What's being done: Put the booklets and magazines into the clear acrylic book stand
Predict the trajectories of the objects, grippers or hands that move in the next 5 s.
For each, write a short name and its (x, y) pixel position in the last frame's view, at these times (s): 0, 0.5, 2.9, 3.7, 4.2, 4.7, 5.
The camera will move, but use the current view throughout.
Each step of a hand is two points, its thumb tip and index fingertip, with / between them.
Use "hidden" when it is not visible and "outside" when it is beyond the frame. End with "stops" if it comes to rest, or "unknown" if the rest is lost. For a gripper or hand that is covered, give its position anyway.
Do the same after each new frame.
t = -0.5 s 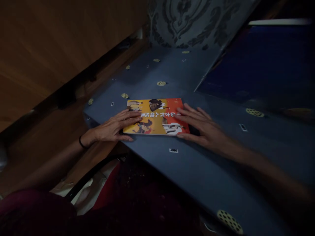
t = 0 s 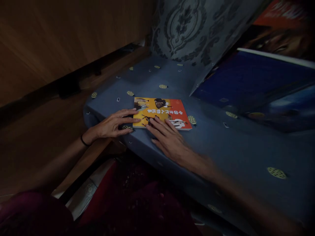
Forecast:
orange and yellow illustrated book: (161, 113) (157, 114) (165, 111) (165, 111) (165, 114) (166, 117) (169, 119)
left hand: (131, 130)/(141, 121) (124, 124)/(136, 123) (162, 133)/(173, 122) (157, 95)/(152, 86) (159, 95)/(149, 91) (156, 104)/(149, 101) (160, 104)/(151, 104)
right hand: (152, 138)/(143, 126) (144, 135)/(133, 126) (182, 142)/(174, 136) (184, 145)/(174, 138) (184, 146)/(174, 139) (180, 129)/(180, 129) (184, 131)/(184, 130)

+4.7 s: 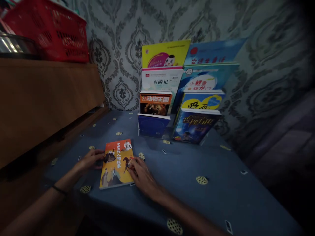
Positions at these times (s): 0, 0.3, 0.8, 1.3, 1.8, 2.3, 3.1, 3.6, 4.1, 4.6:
orange and yellow illustrated book: (118, 163) (120, 164) (128, 157) (144, 142) (153, 116) (154, 114) (155, 118) (156, 118) (156, 120) (154, 123)
left hand: (108, 155)/(105, 152) (110, 154)/(106, 154) (118, 152)/(120, 144) (134, 138)/(136, 131) (143, 115)/(144, 107) (144, 113)/(144, 105) (146, 117)/(146, 110) (145, 117)/(146, 111) (143, 119)/(145, 112) (144, 120)/(142, 115)
right hand: (130, 170)/(128, 170) (134, 170)/(131, 170) (136, 163)/(137, 152) (155, 149)/(153, 145) (164, 124)/(161, 118) (162, 120)/(161, 116) (164, 123)/(164, 123) (163, 123)/(165, 123) (164, 127)/(166, 125) (165, 127)/(165, 125)

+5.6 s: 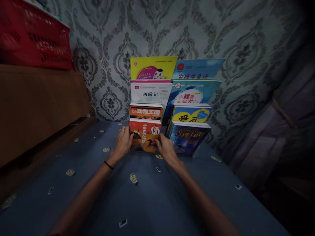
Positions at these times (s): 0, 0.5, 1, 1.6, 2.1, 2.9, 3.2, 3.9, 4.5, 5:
left hand: (132, 134)/(132, 130) (132, 133)/(132, 125) (131, 133)/(133, 127) (130, 129)/(131, 119) (130, 129)/(131, 122) (130, 129)/(131, 122) (130, 129)/(131, 123) (129, 131)/(132, 125) (129, 131)/(131, 125) (130, 132)/(132, 128)
right hand: (156, 140)/(155, 138) (158, 136)/(155, 129) (159, 136)/(154, 129) (158, 133)/(158, 120) (159, 133)/(159, 120) (159, 132)/(158, 125) (160, 130)/(156, 129) (159, 129)/(156, 128) (159, 128)/(156, 128) (158, 130)/(155, 124)

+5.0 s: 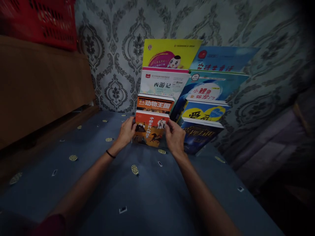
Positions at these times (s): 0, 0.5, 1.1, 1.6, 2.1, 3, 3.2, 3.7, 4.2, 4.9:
left hand: (135, 124)/(138, 120) (134, 124)/(138, 121) (136, 122)/(135, 111) (143, 117)/(146, 112) (142, 117)/(146, 112) (133, 119)/(137, 111) (133, 120)/(135, 112) (135, 121)/(137, 114) (134, 120)/(137, 114) (135, 119)/(137, 112)
right hand: (165, 125)/(162, 119) (166, 124)/(163, 120) (166, 125)/(163, 120) (166, 124)/(166, 115) (166, 124)/(166, 115) (164, 127)/(164, 114) stops

